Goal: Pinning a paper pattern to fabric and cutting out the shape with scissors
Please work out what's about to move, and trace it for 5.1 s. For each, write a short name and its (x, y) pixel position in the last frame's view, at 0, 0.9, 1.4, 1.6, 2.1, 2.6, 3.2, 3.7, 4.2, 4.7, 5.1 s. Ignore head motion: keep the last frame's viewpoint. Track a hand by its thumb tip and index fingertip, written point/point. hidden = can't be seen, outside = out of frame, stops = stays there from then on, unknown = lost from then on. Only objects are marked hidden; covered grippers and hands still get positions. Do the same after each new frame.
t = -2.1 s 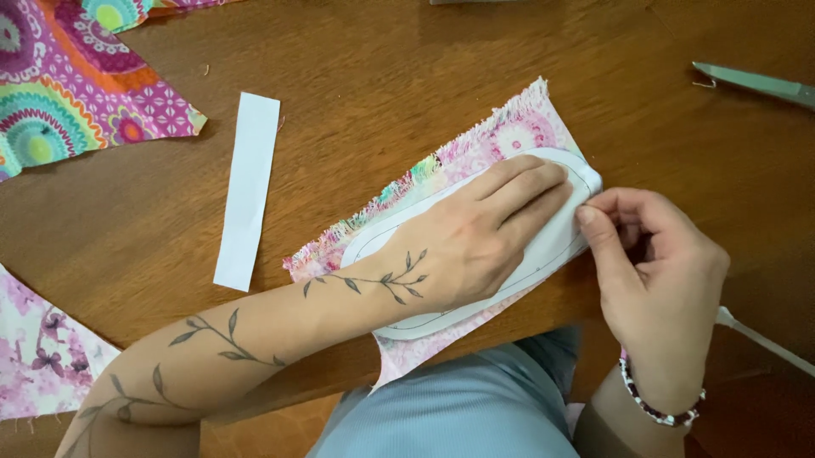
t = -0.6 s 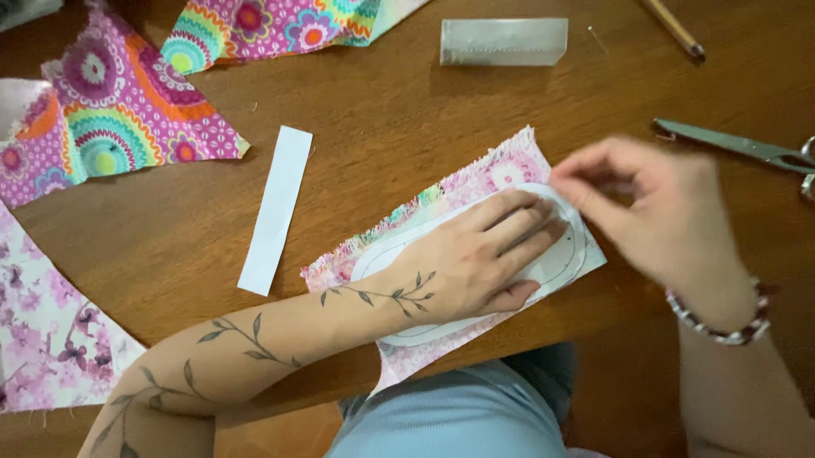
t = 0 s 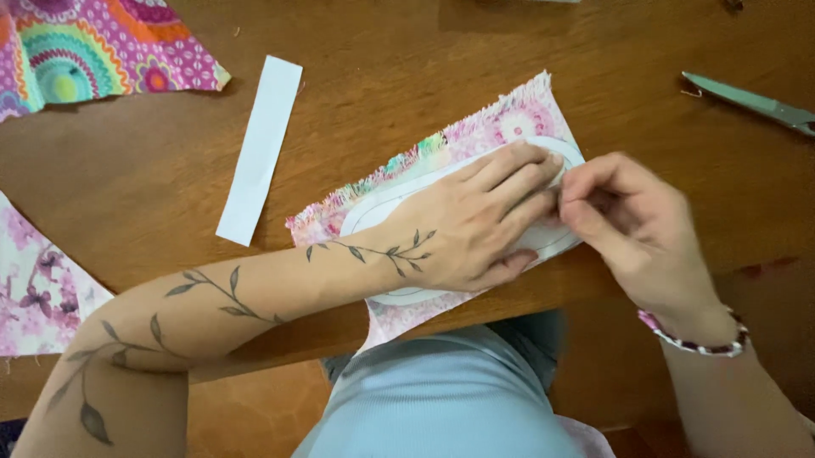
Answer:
pink fabric with white paper pattern: (448, 214) (448, 214) (448, 214) (448, 214) (448, 214) (448, 214) (443, 220) (436, 215) (445, 244) stops
blue-headed sewing pin: (558, 204) (483, 277) (483, 274) (482, 273) (476, 273) (465, 273) (448, 282) (456, 267) (456, 267) hidden hidden
white-headed sewing pin: outside outside outside outside outside outside outside outside outside (553, 144) (497, 270)
left hand: (535, 259)/(559, 193) (447, 262)/(464, 259) (444, 280)/(448, 261) (444, 280)/(449, 260) (427, 291)/(434, 276) (420, 300)/(433, 280) (419, 304)/(435, 278) (420, 298)/(445, 261) (443, 306)/(428, 292) (446, 273)/(460, 241) (455, 283)/(464, 244)
right hand: (573, 202)/(581, 201) (510, 280)/(503, 276) (511, 278)/(503, 274) (513, 277)/(504, 274) (504, 268)/(501, 268) (494, 273)/(488, 271) (475, 275)/(475, 281) (505, 281)/(521, 244) outside (602, 49)/(614, 44) (522, 253)/(507, 258)

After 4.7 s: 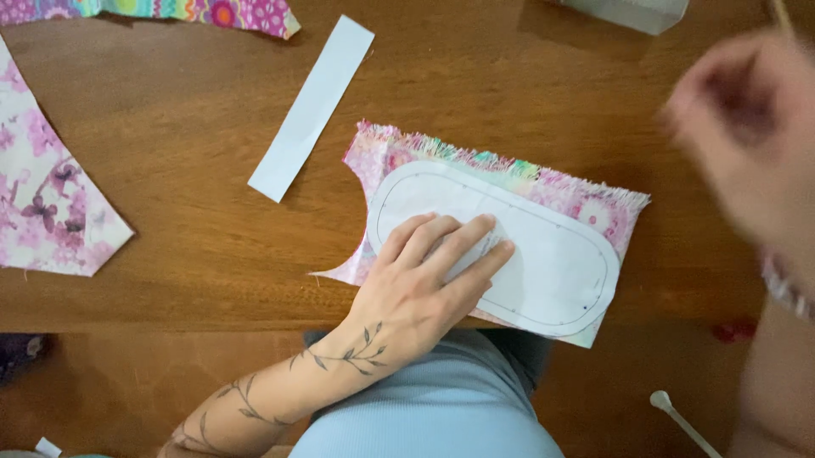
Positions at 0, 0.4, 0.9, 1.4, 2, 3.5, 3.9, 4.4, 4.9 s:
white-headed sewing pin: (627, 147) (532, 283) (569, 248) (638, 216) (527, 271) (528, 218) (525, 219) stops
left hand: (484, 275)/(507, 246) (488, 287)/(507, 250) (491, 284)/(513, 249) (489, 281)/(510, 244) (499, 293)/(510, 243) (497, 289)/(503, 233) (496, 292)/(500, 233) (509, 302)/(473, 212) (517, 302)/(486, 218)
right hand: (676, 92)/(690, 90) (564, 270)/(544, 273) (615, 242)/(610, 235) (656, 205)/(655, 200) (569, 252)/(563, 247) (544, 224)/(537, 225) (539, 232)/(532, 225) (535, 233)/(532, 226) (528, 230)/(529, 223)

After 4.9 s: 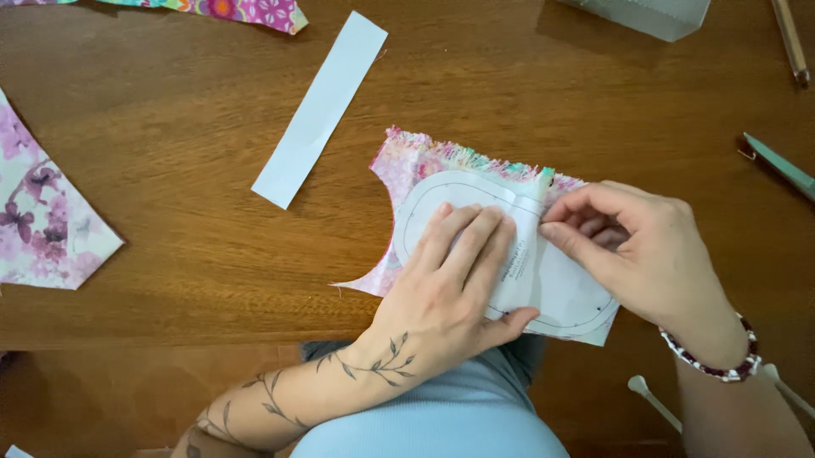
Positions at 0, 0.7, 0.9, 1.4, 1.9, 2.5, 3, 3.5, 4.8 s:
pink fabric with white paper pattern: (507, 244) (506, 244) (500, 244) (506, 248) (506, 248) (506, 248) (506, 248) (506, 248) (478, 232)
clear plastic pin box: (639, 14) (639, 14) (639, 14) (688, 35) (752, 16) outside outside hidden hidden
left hand: (539, 308)/(509, 223) (533, 314)/(512, 223) (522, 305)/(508, 220) (613, 130)/(669, 44) (720, 27)/(702, 9) (656, 5)/(642, 5) (710, 6)/outside unknown
right hand: (545, 233)/(546, 226) (536, 243)/(574, 215) (554, 265)/(570, 247) outside/(729, 3) (731, 10)/outside (751, 7)/outside outside (704, 74)/(692, 68) (502, 220)/(490, 219)

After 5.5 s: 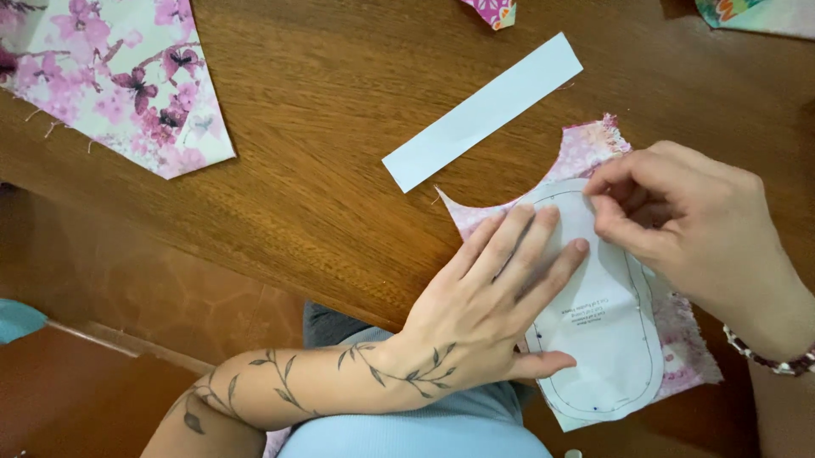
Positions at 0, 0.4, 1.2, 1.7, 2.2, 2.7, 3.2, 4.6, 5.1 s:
pink fabric with white paper pattern: (592, 290) (592, 289) (587, 284) (587, 285) (586, 286) (588, 288) (591, 288) (598, 304) (578, 300)
blue-headed sewing pin: (595, 407) (595, 407) (595, 407) (595, 407) (595, 407) (595, 407) (595, 407) (595, 407) (661, 387)
dark-headed sewing pin: (585, 193) (585, 203) (578, 200) (580, 203) (574, 204) (564, 206) (567, 205) (573, 215) hidden
left hand: (575, 363)/(583, 244) (571, 344)/(551, 232) (558, 340)/(547, 234) (555, 336)/(548, 238) (555, 335)/(548, 238) (556, 336)/(552, 239) (559, 337)/(554, 240) (581, 356)/(562, 256) (565, 427)/(621, 330)
right hand: (598, 203)/(593, 198) (595, 211)/(592, 204) (591, 203)/(585, 196) (589, 192)/(588, 193) (594, 186)/(583, 195) (586, 191)/(572, 200) (580, 196)/(575, 201) (769, 299)/(814, 264) unknown

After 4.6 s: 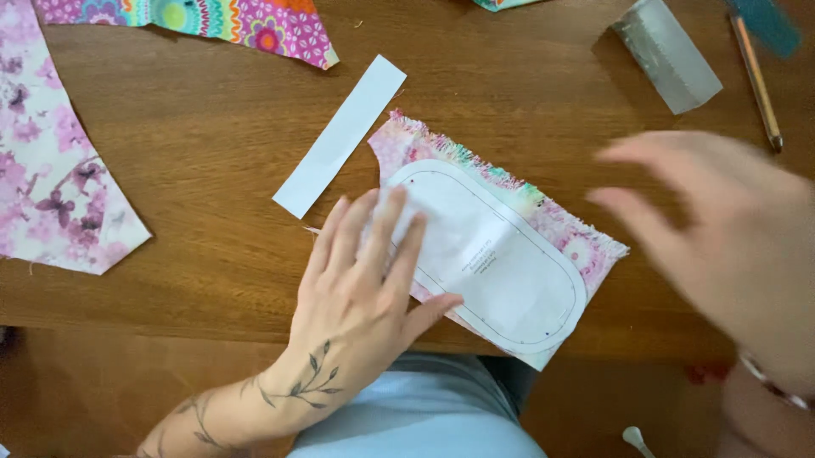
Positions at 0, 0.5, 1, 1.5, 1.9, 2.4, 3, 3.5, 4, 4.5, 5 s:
pink fabric with white paper pattern: (481, 249) (481, 259) (471, 253) (613, 228) (603, 247) (605, 253) (597, 244) (602, 249) (595, 262) (592, 286) (575, 287)
metal scissors: hidden hidden (739, 242) (712, 314) (660, 325) (651, 309) (645, 304) (646, 310) (636, 327) (647, 341) (633, 349)
blue-headed sewing pin: (548, 333) (578, 293) (617, 240) (670, 168) (636, 207) (639, 211) (632, 211) (638, 216) (634, 239) (632, 272) (618, 279)
blue-headed sewing pin: hidden (470, 308) (468, 303) (621, 318) (613, 340) (625, 335) (611, 327) (613, 329) (599, 336) (593, 359) (571, 361)
dark-headed sewing pin: (411, 181) hidden hidden hidden hidden (496, 328) (487, 317) (487, 311) (474, 311) (469, 327) (456, 317)
left hand: (466, 295)/(417, 217) (485, 365)/(502, 263) (523, 270)/(527, 189) (607, 192)/(609, 150) (572, 218)/(585, 186) (581, 227)/(591, 202) (570, 221)/(577, 197) (574, 224)/(586, 191) (577, 241)/(589, 204) (584, 269)/(602, 233) (570, 268)/(576, 247)

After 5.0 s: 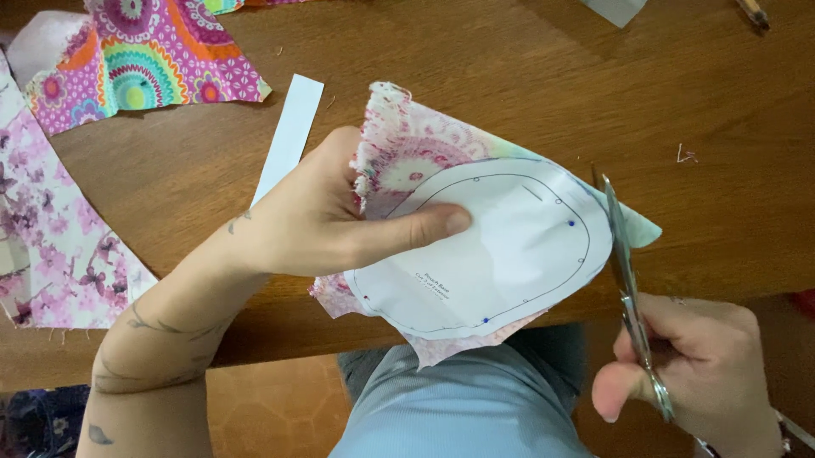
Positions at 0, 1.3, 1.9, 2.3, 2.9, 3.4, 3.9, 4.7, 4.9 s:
pink fabric with white paper pattern: (478, 242) (474, 261) (464, 255) (463, 255) (487, 272) (473, 282) (457, 299) (444, 202) (449, 182)
metal scissors: (628, 295) (611, 313) (618, 302) (634, 310) (604, 317) (612, 326) (638, 344) (607, 287) (608, 292)
blue-headed sewing pin: (570, 223) (569, 276) (561, 265) (559, 275) (577, 301) (566, 314) (550, 334) (546, 262) (533, 267)
blue-headed sewing pin: (485, 319) (475, 321) (473, 300) (467, 305) (481, 313) (461, 333) (432, 362) (436, 261) (412, 246)
dark-headed sewing pin: (365, 298) hidden hidden hidden hidden hidden hidden (332, 187) (324, 155)
left hand: (461, 223)/(474, 200) (474, 248)/(479, 241) (475, 244)/(495, 225) (477, 244)/(447, 243) (495, 267)/(531, 256) (483, 275)/(510, 261) (473, 286)/(426, 262) (424, 365)/(526, 334) (397, 268)/(456, 246)
right hand: (594, 401)/(639, 370) (608, 428)/(646, 371) (589, 391)/(681, 347) (615, 395)/(704, 356) (585, 411)/(673, 338) (608, 431)/(684, 360) (640, 449)/(696, 390) (598, 387)/(634, 357) (585, 384)/(625, 374)

